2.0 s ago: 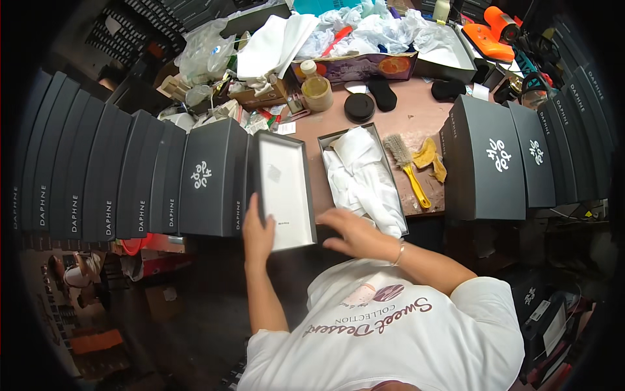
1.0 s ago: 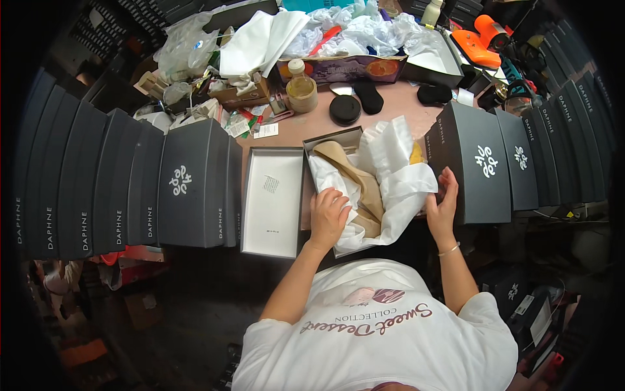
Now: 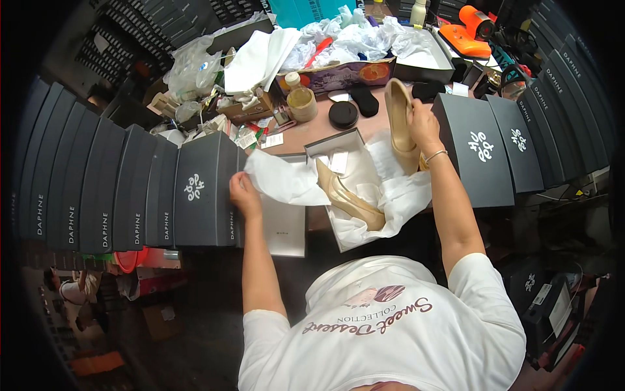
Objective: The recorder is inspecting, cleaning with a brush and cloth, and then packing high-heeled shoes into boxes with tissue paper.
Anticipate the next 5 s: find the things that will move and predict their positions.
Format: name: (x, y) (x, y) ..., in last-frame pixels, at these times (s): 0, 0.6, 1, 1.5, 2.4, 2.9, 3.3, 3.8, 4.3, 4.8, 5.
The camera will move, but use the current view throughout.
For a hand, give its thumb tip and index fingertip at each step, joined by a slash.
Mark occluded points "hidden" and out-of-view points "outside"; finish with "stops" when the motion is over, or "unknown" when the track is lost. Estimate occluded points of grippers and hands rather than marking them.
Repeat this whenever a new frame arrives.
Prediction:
large white tissue sheet: (393, 195) (393, 195) (365, 195) (382, 224) (346, 211) (339, 224) (349, 222) (347, 218) (344, 214) (332, 204) (334, 223)
small white tissue sheet: (286, 180) (271, 180) stops
beige high-heeled shoe: (349, 198) (350, 148) (324, 123) (381, 124) stops
white crumpled paper ball: hidden (315, 166) (315, 166) (315, 166) (315, 166) (315, 166) (315, 166) (328, 151) (378, 100) (367, 92) (367, 92)
white toe insert pad: hidden hidden hidden hidden hidden hidden hidden (346, 168) (382, 123) (363, 124) (363, 124)
small white sachets and tag: (338, 162) (338, 162) (338, 162) (338, 162) (338, 162) (338, 162) (335, 165) (345, 159) (384, 113) (378, 116) (378, 116)
left hand: (243, 174)/(242, 173) (263, 195)/(249, 179) (334, 212)/(335, 186) (363, 283)/(364, 255) (302, 244)/(293, 227) (244, 250)/(263, 238) (306, 246)/(302, 235) (311, 244)/(309, 233) (299, 222)/(290, 211) (254, 204)/(253, 201) (269, 235)/(267, 228)
right hand: (407, 112)/(410, 103) (352, 166)/(354, 168) (338, 142)/(344, 140) (349, 156)/(348, 140) (337, 153)/(336, 139) (376, 183)/(377, 176) (324, 186)/(321, 165) (338, 159)/(335, 149) (378, 110)/(383, 95) (411, 181)/(406, 163) (378, 185)/(367, 162)

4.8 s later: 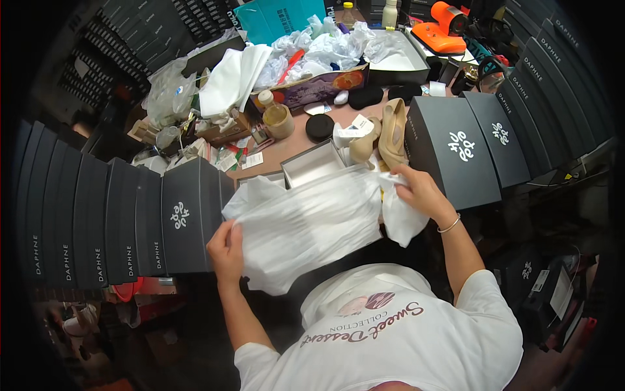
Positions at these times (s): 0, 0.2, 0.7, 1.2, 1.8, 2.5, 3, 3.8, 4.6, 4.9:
grey shoebox base with white interior: (326, 191) (326, 191) (326, 191) (326, 191) (326, 191) (346, 202) (313, 206) (313, 200) stops
large white tissue sheet: (314, 223) (319, 243) (309, 220) (313, 206) (316, 202) (352, 211) (318, 203) (295, 211) stops
beige high-heeled shoe: (364, 143) (364, 143) (364, 143) (364, 143) (364, 143) (364, 143) (364, 143) (322, 171) (316, 199) (311, 179)
left hand: (239, 227)/(238, 223) (254, 258)/(252, 251) (247, 221)/(244, 219) (337, 230)/(333, 219) (312, 209)/(296, 191) (310, 219)/(308, 206) (301, 217)/(281, 200) (293, 180)/(314, 169) (306, 206)/(303, 190) (295, 188)/(302, 175)
right hand: (395, 190)/(388, 172) (362, 197)/(348, 174) (386, 174)/(386, 147) (362, 161)/(347, 135) (323, 227)/(318, 204) (378, 219)/(379, 175) (338, 200)/(344, 178) (347, 222)/(360, 205) (309, 191)/(313, 185) (315, 172)/(315, 166)

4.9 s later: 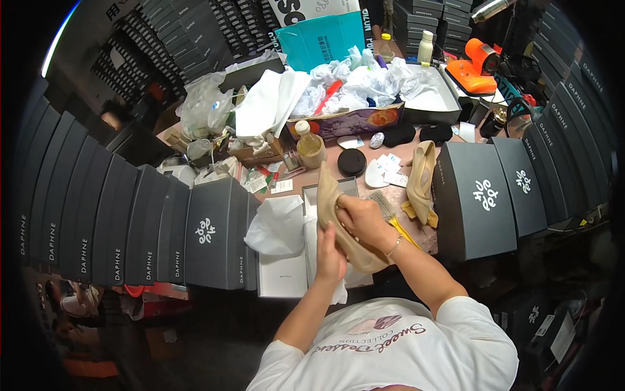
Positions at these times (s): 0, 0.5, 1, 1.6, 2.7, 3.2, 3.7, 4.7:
large white tissue sheet: (317, 244) (339, 248) (329, 244) stops
beige high-heeled shoe: (342, 221) (288, 188) (338, 241) (346, 242) (344, 232) (351, 252) (357, 273) (366, 277)
white crumpled paper ball: (377, 140) (377, 140) (377, 140) (377, 140) (364, 153) (347, 242) (354, 262) (358, 259)
white toe insert pad: (375, 175) (375, 175) (371, 175) (346, 236) (332, 209) hidden hidden hidden
left hand: (322, 222)/(330, 209) (262, 189)/(287, 167) (323, 237)/(342, 231) (352, 254)/(335, 226) (343, 238)/(340, 226) (356, 257)/(341, 241) (355, 275)/(344, 259) (354, 281)/(338, 259)
right hand: (343, 209)/(344, 203) (337, 258)/(333, 248) (375, 180)/(378, 159) (345, 222)/(334, 207) (367, 160)/(362, 149) (354, 250)/(352, 239) (361, 273)/(358, 260) (363, 260)/(353, 233)

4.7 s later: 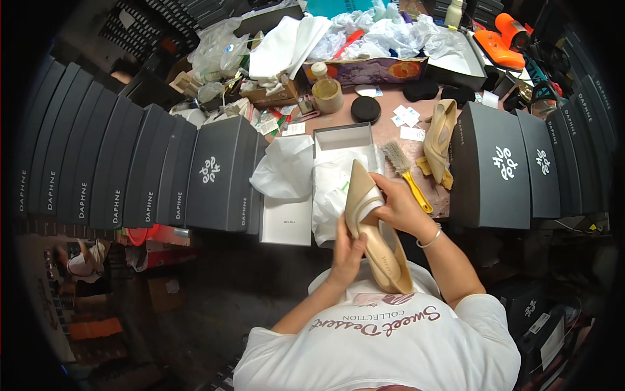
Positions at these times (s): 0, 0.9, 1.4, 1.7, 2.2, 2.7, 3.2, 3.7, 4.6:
beige high-heeled shoe: (439, 139) (439, 139) (439, 139) (439, 139) (439, 139) (439, 139) (439, 139) (444, 121) (336, 228)
beige high-heeled shoe: (374, 229) (336, 257) (364, 218) (332, 201) (349, 201) (341, 165) stops
white crumpled paper ball: (367, 208) (344, 242) (365, 193) (334, 175) (344, 183) (346, 165) stops
white toe insert pad: hidden hidden hidden hidden hidden (387, 47) (422, 67) (421, 126) (333, 211)
left hand: (361, 231)/(346, 206) (313, 235)/(300, 209) (318, 233)/(314, 206) (339, 220)/(333, 196) (354, 228)/(334, 202) (322, 207)/(321, 198) (327, 206)/(327, 196) (327, 208)/(330, 200) (315, 211)/(338, 201)
right hand: (372, 209)/(365, 179) (331, 248)/(316, 225) (357, 199)/(352, 173) (352, 197)/(353, 148) (356, 182)/(354, 148) (382, 54)/(384, 46) (425, 65)/(426, 65) (420, 131)/(424, 124) (348, 220)/(336, 195)

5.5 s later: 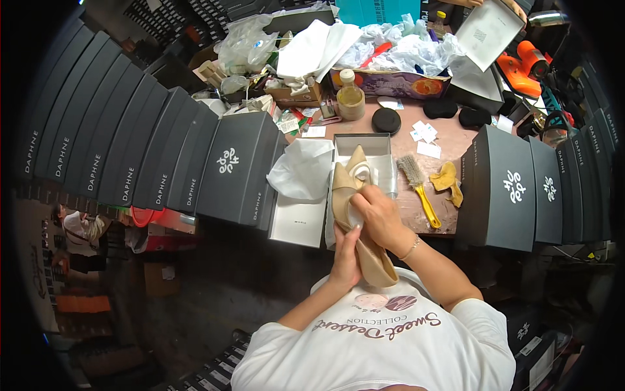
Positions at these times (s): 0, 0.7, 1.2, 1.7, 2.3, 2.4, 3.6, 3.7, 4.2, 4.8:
beige high-heeled shoe: (357, 225) (355, 207) (349, 201) (362, 230) (358, 232) (357, 228) (332, 225) (332, 228) (335, 225) (335, 220)
yellow-handled brush: (419, 190) (419, 190) (419, 190) (419, 190) (419, 190) (419, 190) (386, 166) (390, 165) (374, 147) (389, 142)
white toe insert pad: (352, 212) (354, 191) (348, 184) hidden hidden hidden hidden hidden hidden hidden
white crumpled paper ball: hidden hidden (409, 56) (356, 212) (354, 211) (353, 206) (339, 197) (335, 205) (337, 214) (350, 180)
left hand: (352, 226)/(352, 210) (349, 213)/(360, 205) (339, 203)/(358, 199) (363, 233)/(357, 214) (363, 246)/(364, 227) (356, 240)/(354, 221) (340, 225)/(350, 214) (343, 233)/(341, 213) (335, 239)/(316, 203) (298, 222)/(339, 215)
right hand: (360, 211)/(354, 201) (380, 133)/(369, 116) (406, 61)/(410, 63) (365, 219)/(368, 212) (355, 214)/(356, 185) (352, 210)/(356, 180) (411, 184)/(408, 172) (411, 189)/(399, 169) (377, 177)/(383, 147) (380, 157)/(384, 148)

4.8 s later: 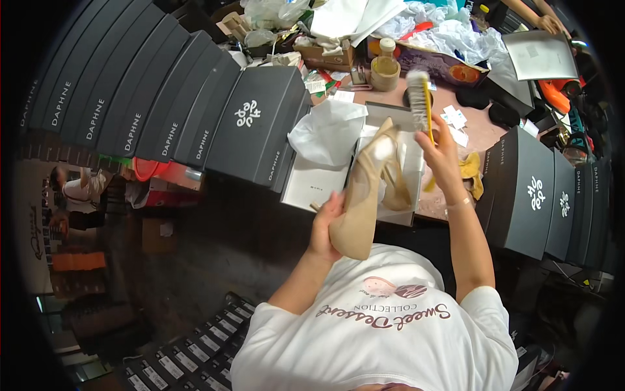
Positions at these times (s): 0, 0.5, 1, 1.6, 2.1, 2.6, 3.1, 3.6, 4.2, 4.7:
beige high-heeled shoe: (363, 191) (351, 174) (331, 143) (335, 155) stops
beige high-heeled shoe: (393, 176) (393, 176) (393, 176) (380, 157) (356, 157) (357, 183) (357, 182) (376, 190) (373, 178) (390, 180)
yellow-handled brush: (423, 119) (368, 220) (443, 159) (441, 160) (425, 147) (430, 133) (427, 132) (418, 135) (455, 132) (464, 155)
white crumpled paper ball: (389, 146) (389, 146) (389, 146) (379, 137) (359, 124) (363, 158) hidden hidden hidden hidden
white crumpled paper ball: (381, 151) (358, 150) hidden hidden hidden hidden hidden hidden hidden hidden
left hand: (320, 188)/(362, 187) (316, 195)/(339, 175) (328, 183)/(314, 146) (372, 176)/(374, 160) (343, 168)/(356, 168) (345, 201)/(352, 192) (339, 196)/(332, 171) (319, 196)/(357, 185) (359, 218)/(351, 177) (370, 243)/(357, 185)
right hand: (415, 133)/(419, 125) (406, 208)/(393, 202) (446, 178)/(450, 159) (443, 178)/(446, 157) (419, 191)/(413, 165) (431, 167)/(423, 146) (436, 150)/(435, 128) (426, 132)/(402, 135) (459, 154)/(461, 137) (390, 192)/(380, 181)

